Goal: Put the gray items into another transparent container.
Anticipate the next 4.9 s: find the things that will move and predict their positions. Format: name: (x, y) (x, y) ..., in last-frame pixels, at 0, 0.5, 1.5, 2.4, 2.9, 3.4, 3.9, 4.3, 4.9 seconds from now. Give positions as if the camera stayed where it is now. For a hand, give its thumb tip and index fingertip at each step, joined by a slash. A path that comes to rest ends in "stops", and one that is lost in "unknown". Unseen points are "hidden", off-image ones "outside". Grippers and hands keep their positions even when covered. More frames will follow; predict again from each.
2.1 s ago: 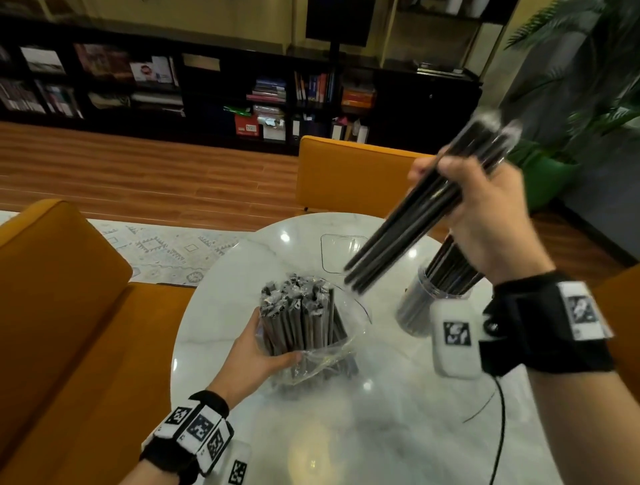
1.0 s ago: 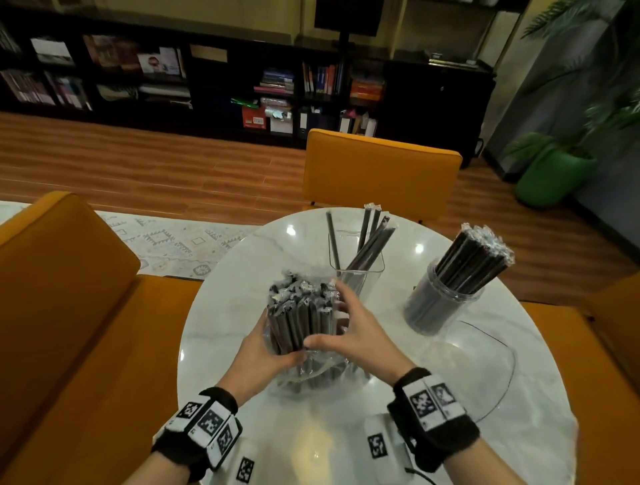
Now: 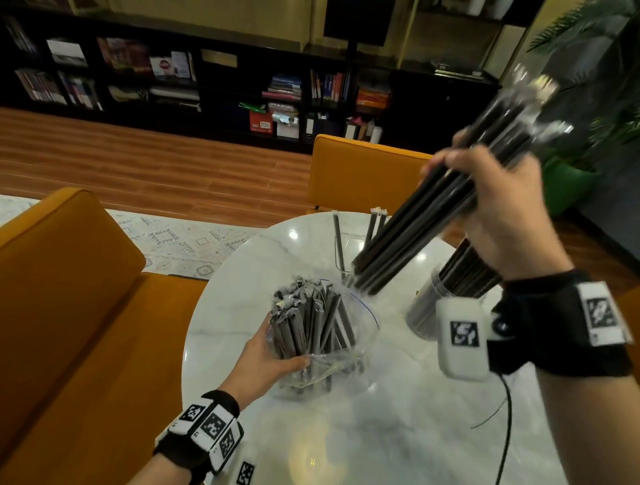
second bunch of gray wrapped straws: (450, 190) (362, 247) (372, 252) hidden hidden hidden hidden hidden hidden
third bunch of gray wrapped straws: hidden hidden (340, 327) (370, 219) (368, 248) hidden hidden hidden hidden
clear crinkled zip bag: (330, 352) (329, 349) (319, 367) (327, 352) (330, 353) (329, 358) (330, 357) (316, 361) (317, 363)
left hand: (310, 360)/(292, 312) (309, 361)/(295, 320) (306, 369)/(296, 340) (303, 369)/(295, 343) (305, 369)/(295, 341) (306, 372)/(299, 348) (306, 371)/(299, 345) (301, 369)/(300, 341) (301, 371)/(300, 349)
right hand: (447, 156)/(456, 145) (361, 220)/(379, 205) (319, 321)/(327, 305) (357, 190)/(372, 177) (383, 181)/(393, 158) (315, 249)/(318, 199) (348, 188)/(369, 196) (315, 323)/(326, 283) (336, 294)/(339, 294)

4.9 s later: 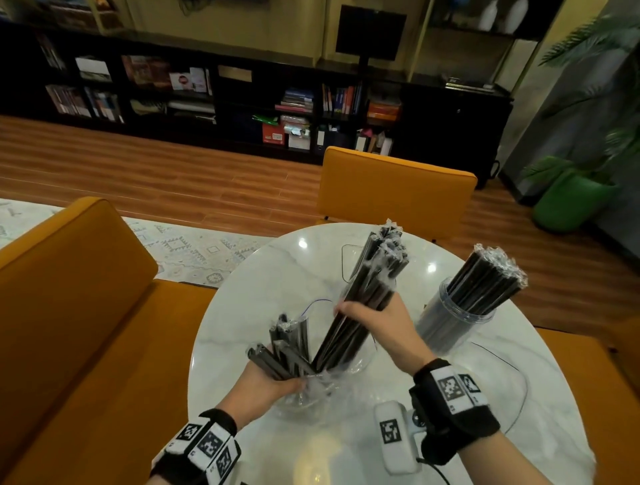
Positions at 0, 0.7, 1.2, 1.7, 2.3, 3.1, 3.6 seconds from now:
fourth bunch of gray wrapped straws: (356, 315) (387, 208) (369, 237) (360, 255) (358, 259) hidden hidden
fifth bunch of gray wrapped straws: (282, 355) (281, 354) (278, 354) (276, 353) (277, 352) (277, 353) (294, 351)
clear crinkled zip bag: (322, 375) (334, 361) (332, 361) (333, 361) (330, 359) (332, 360) (330, 349)
left hand: (305, 383)/(305, 361) (304, 381)/(305, 360) (303, 381)/(305, 364) (302, 379)/(303, 362) (305, 383)/(308, 363) (301, 387)/(303, 362) (314, 376)/(308, 343)
right hand: (341, 306)/(345, 306) (376, 192)/(387, 186) (366, 191)/(388, 134) (344, 211)/(342, 211) (346, 270)/(378, 199) (348, 233)/(346, 210) (285, 385)/(301, 306)

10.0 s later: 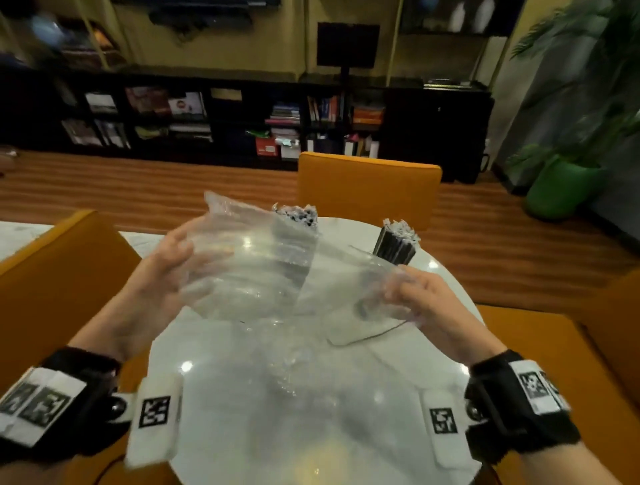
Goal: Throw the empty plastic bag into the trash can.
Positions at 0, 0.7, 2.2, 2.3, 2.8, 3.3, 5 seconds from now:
clear crinkled zip bag: (300, 360) (300, 360) (286, 323) (309, 347) (589, 467) hidden hidden
clear zip bag with blue seal: (295, 275) (296, 405) (297, 334) (320, 362) outside hidden hidden
left hand: (201, 256)/(221, 225) (275, 381)/(251, 335) (294, 339)/(300, 304) (310, 382)/(320, 342) outside/(568, 438) unknown
right hand: (380, 298)/(374, 300) (298, 353)/(331, 320) (289, 339)/(285, 320) (311, 356)/(307, 333) outside/(591, 440) unknown

